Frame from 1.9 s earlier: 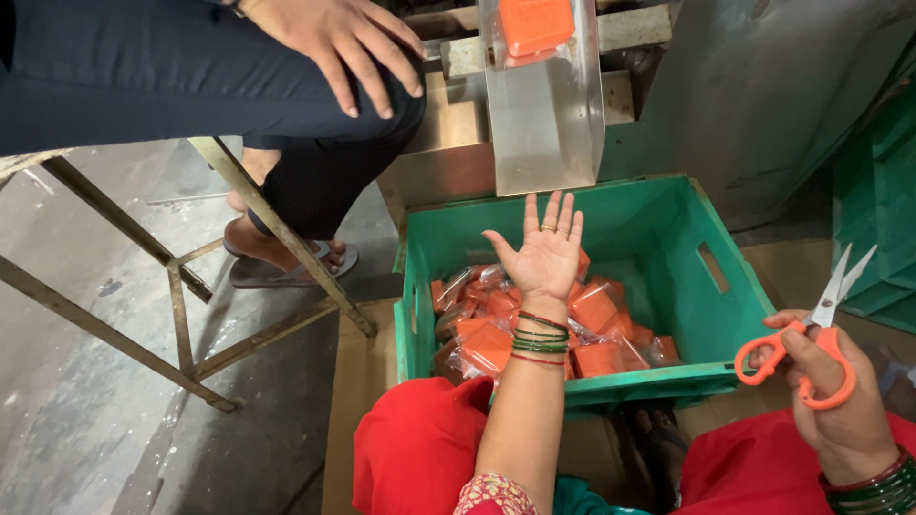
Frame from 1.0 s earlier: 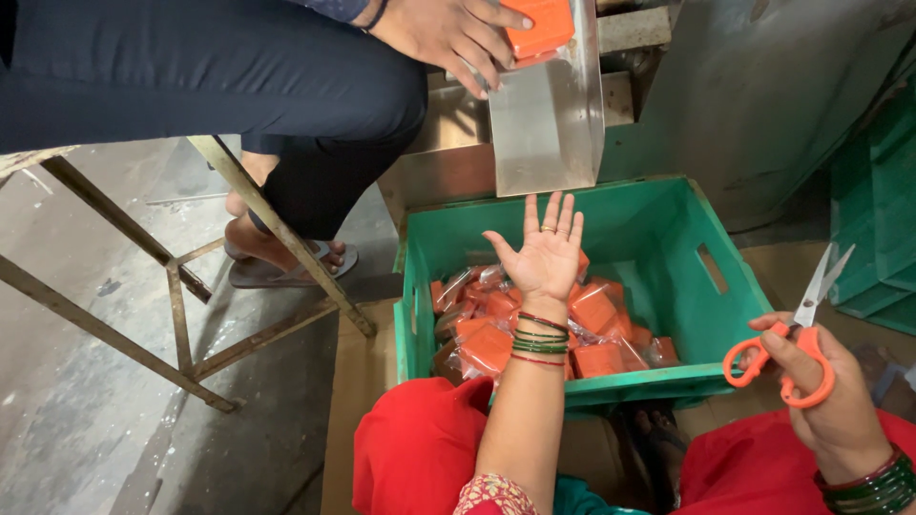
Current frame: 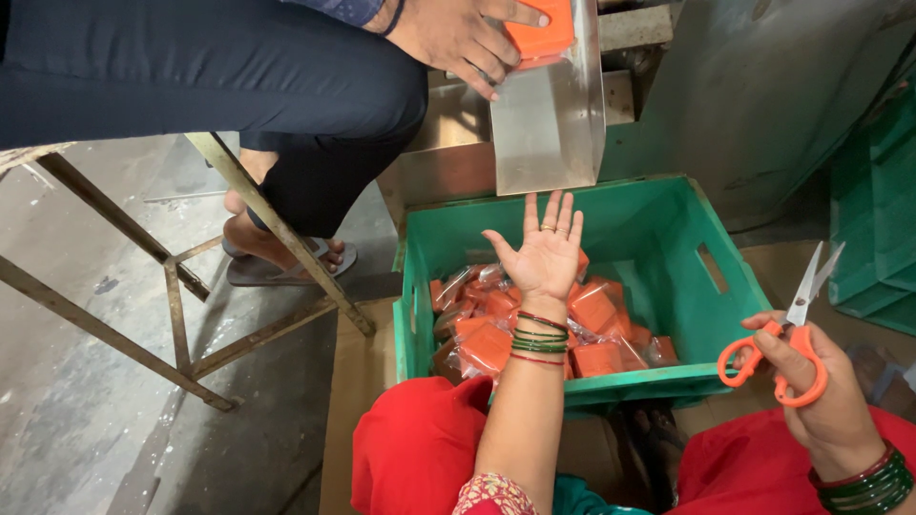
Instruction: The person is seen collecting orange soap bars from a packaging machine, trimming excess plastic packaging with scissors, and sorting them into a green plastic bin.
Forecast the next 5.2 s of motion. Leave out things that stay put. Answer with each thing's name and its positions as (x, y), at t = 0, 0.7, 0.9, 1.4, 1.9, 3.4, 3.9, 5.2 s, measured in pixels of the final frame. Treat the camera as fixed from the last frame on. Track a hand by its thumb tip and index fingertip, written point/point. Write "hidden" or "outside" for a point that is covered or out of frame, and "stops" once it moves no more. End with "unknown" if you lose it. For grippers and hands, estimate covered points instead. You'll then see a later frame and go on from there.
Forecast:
orange-handled scissors: (790, 326) (792, 328) (793, 330) (789, 327) (782, 325) (714, 308) (661, 291) (661, 295)
unwrapped orange soap bar: (542, 26) (542, 26) (542, 26) (542, 26) (575, 253) (661, 267) (601, 265) (601, 267)
left hand: (481, 231)/(535, 188) (483, 232)/(536, 189) (484, 233)/(537, 191) (486, 243)/(534, 212) (529, 241)/(570, 224) (607, 287)/(596, 247) (585, 303)/(550, 247) (577, 299)/(554, 247)
right hand: (767, 337)/(754, 328) (767, 339)/(754, 334) (769, 340)/(759, 336) (767, 341)/(754, 332) (758, 335)/(749, 326) (688, 293)/(682, 275) (611, 299)/(653, 247) (610, 303)/(655, 246)

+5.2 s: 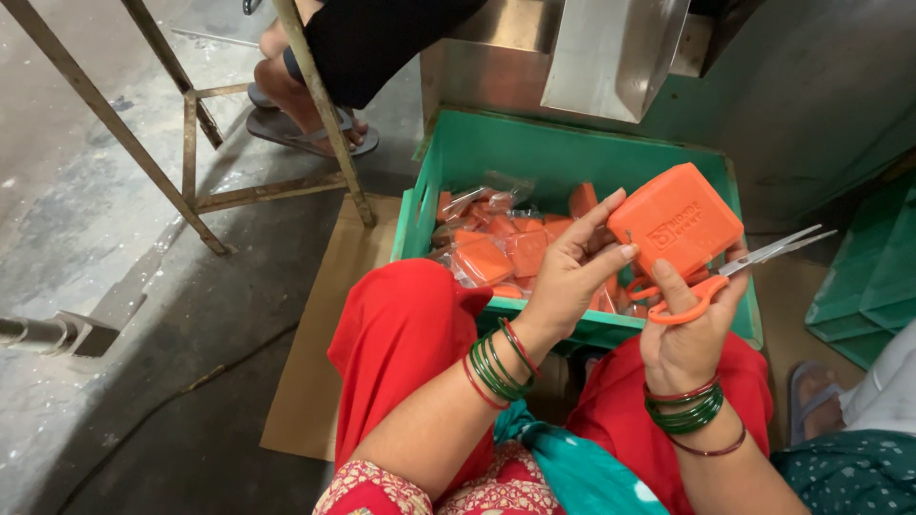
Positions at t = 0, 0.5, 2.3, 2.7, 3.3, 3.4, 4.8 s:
orange-handled scissors: (716, 276) (717, 275) (771, 397) (772, 391) (703, 323) (704, 327) (731, 268)
unwrapped orange soap bar: (676, 225) (677, 225) (748, 347) (740, 329) (758, 334) (762, 337) hidden
right hand: (661, 267)/(729, 226) (659, 269)/(731, 227) (766, 369)/(765, 365) (777, 367)/(780, 384) (662, 326)/(701, 302) (665, 328)/(709, 304) (683, 292)/(719, 271)

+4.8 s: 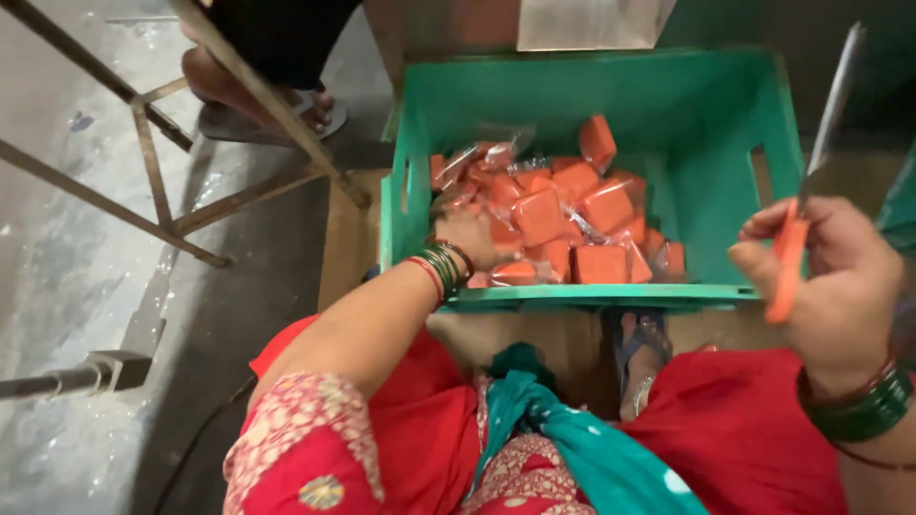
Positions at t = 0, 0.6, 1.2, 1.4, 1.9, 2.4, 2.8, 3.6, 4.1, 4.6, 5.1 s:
orange-handled scissors: (801, 203) (771, 195) (652, 213) (689, 190) outside (907, 132) (855, 129) (542, 399) (510, 409) (487, 383) (468, 394)
plastic-wrapped orange soap bar: hidden (528, 198) (600, 191) (633, 183) (802, 125) (771, 152) (727, 145) (295, 312) (334, 327) (359, 324) (327, 355)
plastic-wrapped orange soap bar: hidden hidden hidden hidden (688, 246) (672, 270) (662, 264) (413, 280) (421, 256) (444, 258) (421, 281)
left hand: (516, 259)/(492, 210) (505, 226)/(502, 158) (609, 225)/(610, 62) (655, 219)/(629, 37) (694, 225)/(703, 205) (699, 202)/(704, 210) (687, 209)/(702, 204) (324, 332)/(346, 278) (361, 331)/(379, 301) (384, 333)/(403, 307) (354, 366)/(378, 335)
right hand: (734, 245)/(784, 208) (708, 241)/(747, 205) (597, 268)/(624, 186) (611, 225)/(642, 178) (825, 165)/(859, 128) (847, 139)/(841, 113) (812, 134)/(805, 115) (545, 454)/(508, 385) (524, 427)/(484, 418) (495, 407)/(478, 402) (473, 430)/(466, 419)

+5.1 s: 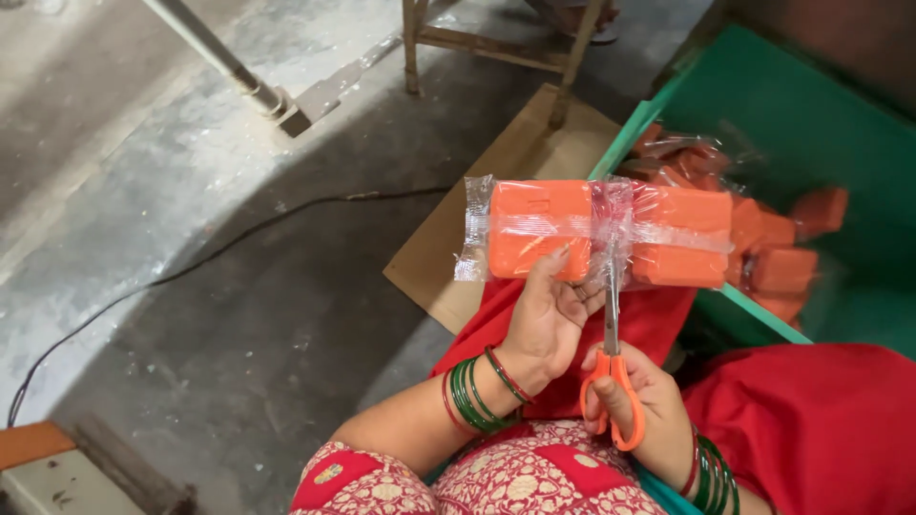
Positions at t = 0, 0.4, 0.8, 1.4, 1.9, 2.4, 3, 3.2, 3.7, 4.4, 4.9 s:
orange-handled scissors: (611, 351) (597, 332) (592, 321) (589, 301) (749, 322) (849, 283) (761, 185) (633, 199) (738, 375) (638, 361) (636, 336)
plastic-wrapped orange soap bar: (540, 229) (525, 238) (516, 244) (514, 252) (493, 242) (551, 238) (594, 258) (565, 282) (571, 297) (561, 297) (552, 296)
plastic-wrapped orange soap bar: (680, 236) (668, 241) (660, 248) (657, 254) (684, 275) (768, 281) (676, 267) (600, 246) (566, 256) (560, 257) (551, 254)
left hand: (557, 253)/(588, 248) (542, 261)/(596, 256) (536, 264)/(587, 256) (533, 272)/(565, 272) (518, 266)/(557, 246) (565, 273)/(569, 250) (571, 279)/(541, 207) (565, 293)/(554, 221) (546, 296)/(543, 239) (532, 286)/(540, 252) (524, 288)/(525, 247)
right hand: (600, 377)/(585, 367) (594, 352)/(572, 346) (585, 340)/(567, 337) (584, 316)/(567, 320) (638, 325)/(701, 263) (816, 269)/(803, 255) (681, 235)/(730, 169) (573, 246)/(649, 175) (756, 403)/(694, 365) (646, 381)/(609, 376) (641, 351)/(613, 358)

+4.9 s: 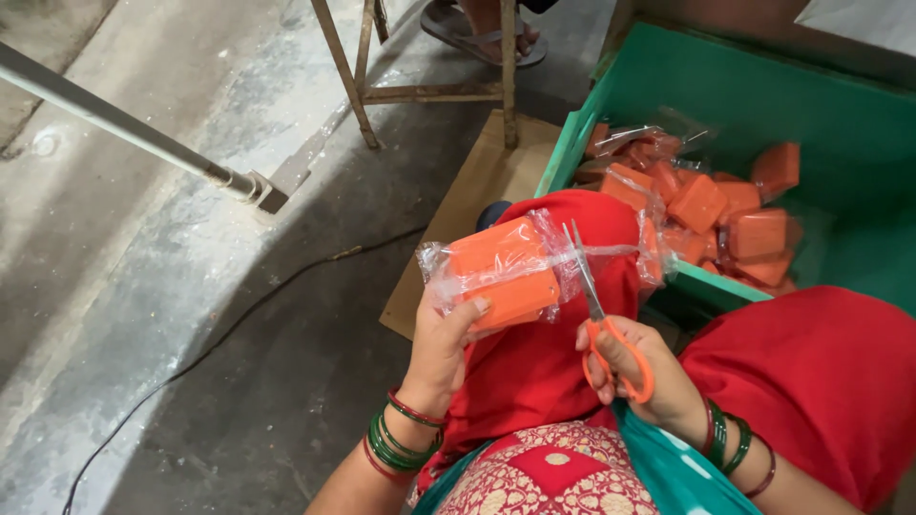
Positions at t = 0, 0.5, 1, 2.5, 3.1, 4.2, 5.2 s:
orange-handled scissors: (598, 320) (649, 296) (697, 229) (665, 257) (805, 316) outside outside
plastic-wrapped orange soap bar: (508, 303) (501, 287) (557, 304) (563, 297) (769, 338) outside outside
plastic-wrapped orange soap bar: (497, 265) (487, 249) (545, 258) (552, 254) (758, 283) outside outside
left hand: (479, 303)/(474, 264) (471, 288)/(469, 237) (531, 306)/(502, 232) (539, 302)/(505, 233) (650, 320)/(654, 268) (707, 366)/(720, 305) (688, 352)/(708, 294)
right hand: (604, 334)/(585, 348) (625, 323)/(612, 303) (629, 268)/(647, 232) (613, 300)/(621, 253) (747, 326)/(731, 259) outside outside/(754, 496)

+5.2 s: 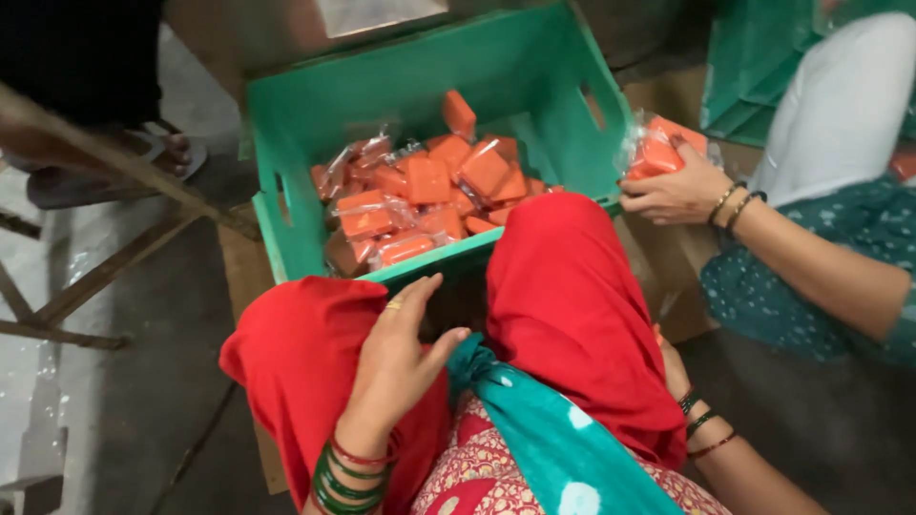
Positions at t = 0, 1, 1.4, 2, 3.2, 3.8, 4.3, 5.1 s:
orange-handled scissors: (660, 329) (775, 478) (760, 481) (720, 490) (722, 320) (551, 270) (591, 154) (655, 136)
orange soap bar in loose plastic wrap: hidden (457, 376) (464, 385) (479, 391) (626, 300) (483, 295) (487, 211) (538, 193)
left hand: (464, 332)/(436, 274) (451, 376)/(435, 345) (459, 396)/(450, 367) (483, 389)/(472, 382) (422, 357)/(433, 286) (459, 271)/(464, 257) (425, 160)/(455, 164) (338, 182)/(333, 162)
right hand: (641, 325)/(619, 326) (738, 393)/(720, 397) unknown

